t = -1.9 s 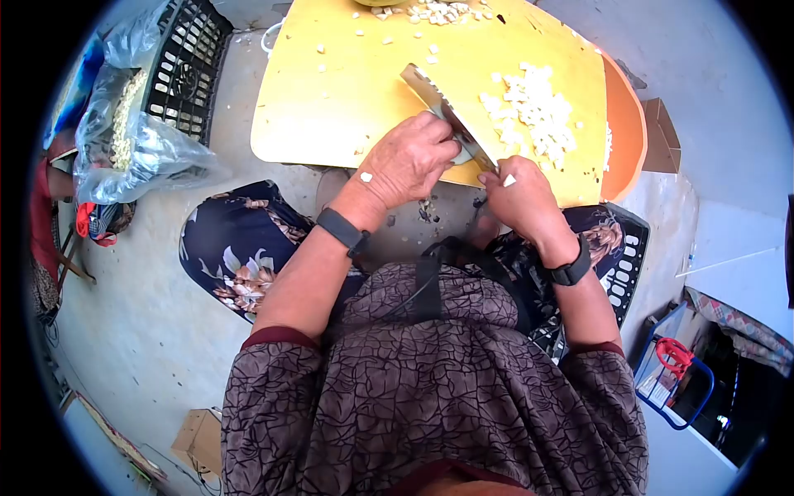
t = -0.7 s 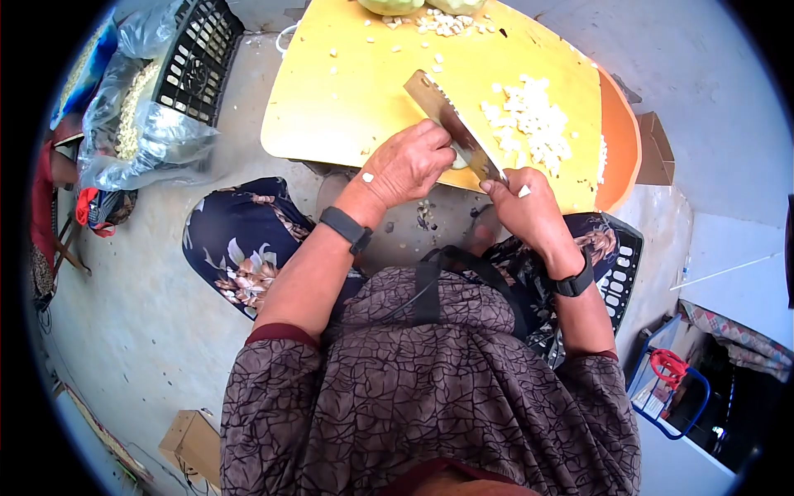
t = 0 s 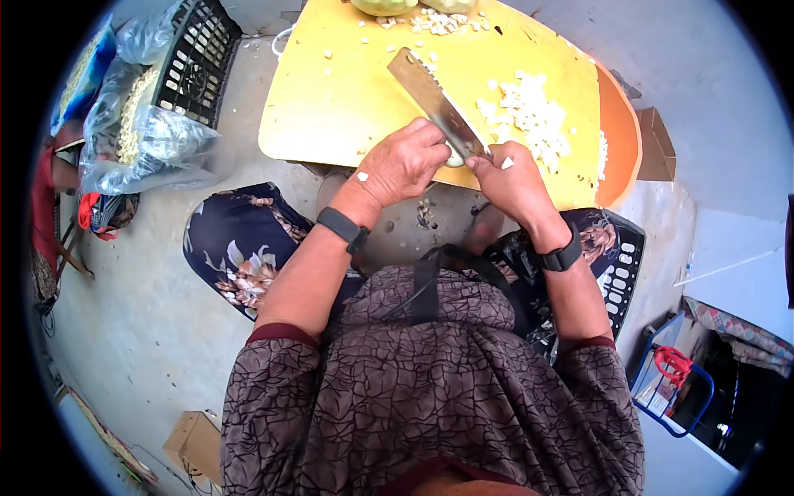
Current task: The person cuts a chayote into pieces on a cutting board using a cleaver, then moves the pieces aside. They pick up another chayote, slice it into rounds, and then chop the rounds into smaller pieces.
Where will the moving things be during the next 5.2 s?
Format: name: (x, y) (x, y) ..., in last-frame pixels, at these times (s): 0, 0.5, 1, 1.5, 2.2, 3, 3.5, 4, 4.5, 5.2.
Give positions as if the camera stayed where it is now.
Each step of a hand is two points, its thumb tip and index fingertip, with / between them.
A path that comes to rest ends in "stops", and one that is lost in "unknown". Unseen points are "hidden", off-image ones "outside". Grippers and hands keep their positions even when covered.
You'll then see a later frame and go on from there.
metal cleaver: (437, 103) (436, 125) (446, 95) (497, 119) (489, 127) (486, 128) (482, 134) stops
white chayote slice in strips: (449, 150) (447, 155) (443, 139) (458, 150) (442, 128) (438, 124) (431, 122) (436, 124) (435, 117) (433, 115)
left hand: (435, 160)/(439, 158) (435, 162)/(438, 162) (434, 161)/(439, 157) (440, 158)/(469, 135) (444, 145)/(443, 103) (427, 119)/(434, 107) (414, 105)/(417, 103) (418, 132)/(422, 130) (416, 110)/(420, 111) (425, 128)/(421, 120)
right hand: (472, 163)/(483, 175) (473, 183)/(486, 192) (471, 162)/(477, 176) (511, 181)/(517, 205) (507, 185)/(511, 209) (508, 186)/(512, 203) (502, 189)/(509, 190) stops

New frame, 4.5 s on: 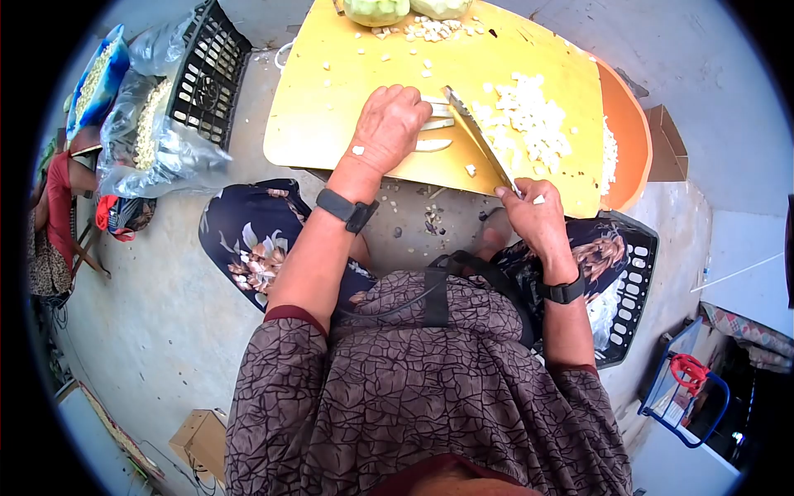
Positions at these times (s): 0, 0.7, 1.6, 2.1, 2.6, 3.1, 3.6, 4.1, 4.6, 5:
metal cleaver: (479, 138) (476, 139) (473, 143) (502, 129) (501, 132) (491, 120) (492, 133) (500, 118) (486, 129) (494, 117)
white chayote slice in strips: (433, 122) (431, 120) (432, 134) (465, 143) (478, 149) (478, 147) (475, 148) stops
left hand: (414, 115)/(419, 116) (424, 133)/(420, 125) (425, 155)/(429, 133) (455, 156)/(461, 139) (462, 159)/(470, 145) (465, 158)/(471, 144) (460, 157)/(469, 144) (462, 156)/(468, 141) (465, 153)/(472, 141) (456, 152)/(460, 142)
right hand: (501, 190)/(511, 188) (499, 190)/(508, 189) (497, 192)/(505, 192) (517, 182)/(522, 201) (519, 197)/(519, 219) (505, 177)/(513, 197) (509, 190)/(513, 216) (510, 172)/(517, 196) (503, 188)/(510, 209) (504, 175)/(511, 199)

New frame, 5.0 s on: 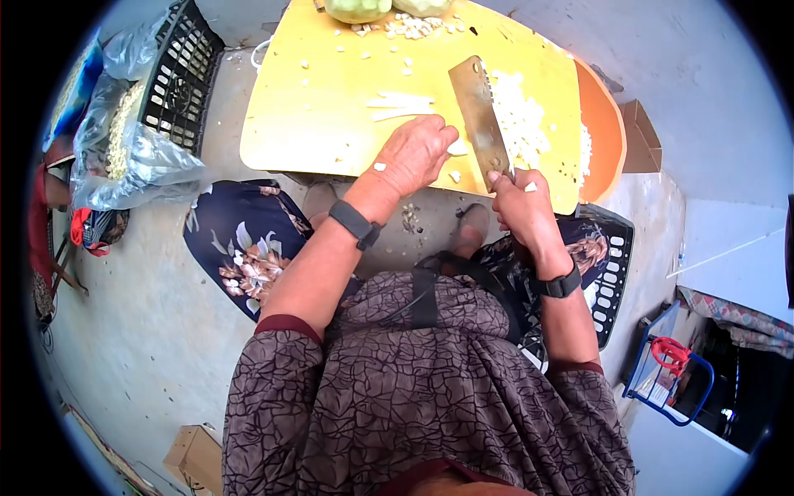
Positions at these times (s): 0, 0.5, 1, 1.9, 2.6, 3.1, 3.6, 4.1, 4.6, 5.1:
metal cleaver: (480, 118) (469, 119) (472, 127) (473, 136) (463, 121) (455, 122) (443, 126) (443, 111) (426, 114) (424, 113)
white chayote slice in strips: (457, 146) (460, 150) (458, 149) (418, 108) (419, 123) (417, 125) (417, 127) (410, 126) (415, 130) (409, 133)
left hand: (441, 153)/(445, 143) (449, 149)/(457, 145) (443, 148)/(448, 146) (407, 123)/(416, 99) (413, 141)/(415, 114) (413, 141)/(414, 116) (408, 139)/(412, 122) (399, 142)/(399, 123) (407, 143)/(408, 125) (397, 148)/(400, 131)
right hand: (490, 175)/(496, 199) (484, 176)/(493, 196) (483, 184)/(492, 211) (487, 193)/(490, 221) (481, 180)/(490, 198) (477, 186)/(485, 208) (470, 187)/(482, 205) (469, 172)/(479, 191) (456, 166)/(468, 177) (455, 174)/(469, 192)

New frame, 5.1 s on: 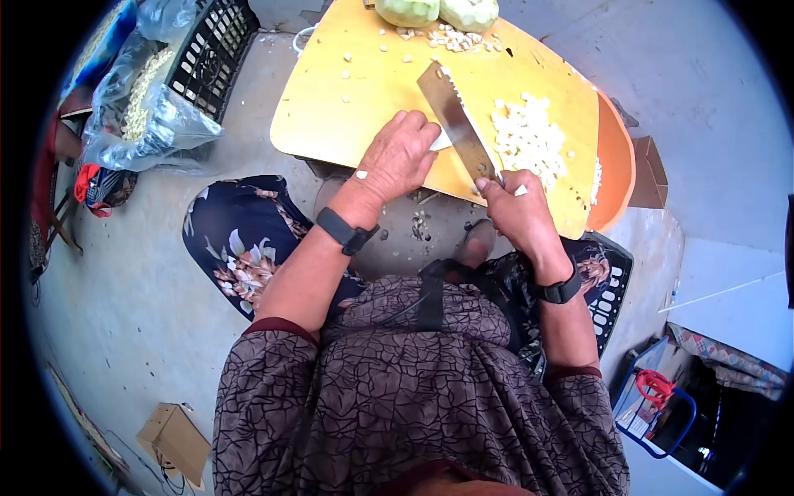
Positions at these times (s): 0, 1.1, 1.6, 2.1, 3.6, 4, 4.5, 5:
metal cleaver: (458, 123) (444, 122) (450, 113) (433, 113) (522, 133) (482, 137) (545, 133) (553, 148)
pile of diced chayote: (530, 139) (530, 139) (530, 139) (530, 139) (556, 137) (560, 145) (570, 140) (557, 126)
left hand: (427, 152)/(433, 137) (425, 154)/(430, 141) (426, 157)/(427, 146) (430, 152)/(430, 150) (396, 96)/(399, 102) (391, 95)/(396, 106) (398, 100)/(398, 107) (403, 101)/(402, 110)
right hand: (480, 185)/(490, 204) (468, 185)/(479, 196) (469, 175)/(481, 196) (452, 175)/(466, 179) (532, 185)/(537, 193) (500, 180)/(512, 205) (555, 175)/(558, 191) (570, 192)/(574, 193)

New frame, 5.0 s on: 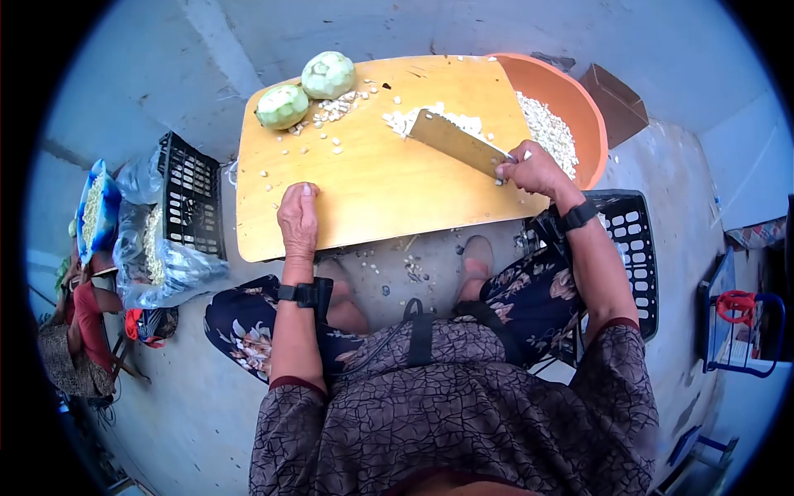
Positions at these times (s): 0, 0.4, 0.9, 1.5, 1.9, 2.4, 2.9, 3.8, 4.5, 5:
metal cleaver: (459, 144) (449, 137) (440, 123) (432, 132) (432, 135) (432, 138) (438, 137) (421, 150) (409, 166) (419, 163)
pile of diced chayote: (447, 124) (450, 118) (458, 112) (457, 124) stops
round pale peeled chayote: (328, 76) (328, 76) (328, 76) (328, 76) (328, 76) (332, 79) (332, 84) (365, 157) (347, 189) (328, 182)
left hand: (306, 188)/(314, 192) (306, 189)/(312, 193) (305, 190)/(312, 195) (255, 112)/(243, 113) (303, 64)/(292, 52) (340, 68)/(333, 48) (347, 83)/(336, 65) (367, 177)/(384, 162) (360, 194)/(330, 157) (332, 170)/(310, 156)
right hand: (497, 172)/(508, 170) (487, 166)/(503, 182) (464, 151)/(478, 160) (462, 159)/(477, 176) (463, 167)/(478, 181) (462, 169)/(477, 180) (467, 168)/(479, 181) (461, 176)/(470, 179) (464, 189)/(463, 181) (469, 189)/(471, 182)

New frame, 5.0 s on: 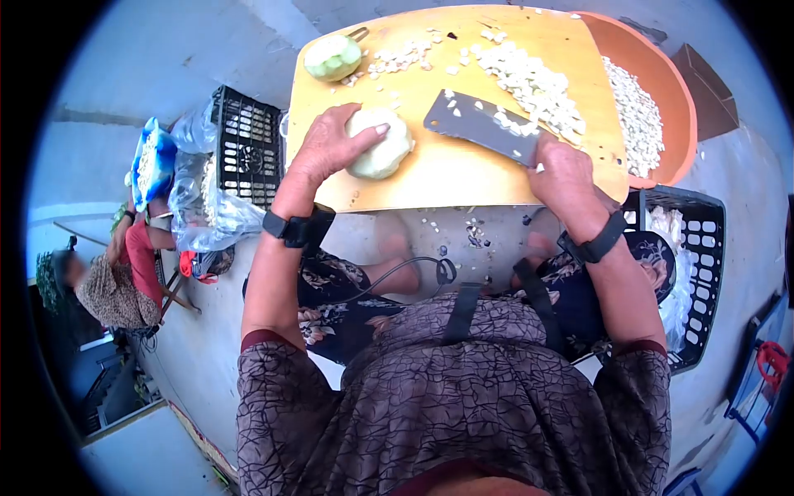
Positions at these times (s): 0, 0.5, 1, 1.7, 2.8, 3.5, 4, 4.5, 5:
metal cleaver: (484, 126) (470, 123) (517, 138) (495, 119) (489, 123) (481, 117) (472, 123) (484, 133) (463, 174)
round pale peeled chayote: (377, 143) (372, 147) (372, 147) (369, 153) (370, 137) (380, 141) (388, 140) (378, 144) (354, 142)
left hand: (382, 130)/(360, 111) (558, 119)/(568, 131) (527, 86)/(529, 106) (385, 147)/(370, 94) (338, 113)/(371, 98) (354, 114)/(384, 102) (357, 113)/(390, 104) (396, 139)/(366, 107) (372, 141)/(338, 109)
right hand: (539, 165)/(543, 157) (537, 174)/(548, 160) (556, 170)/(564, 162) (535, 167)/(552, 182) (523, 169)/(535, 184) (517, 172)/(530, 200) (520, 178)/(531, 205) (520, 181)/(535, 203) (506, 215)/(522, 233)

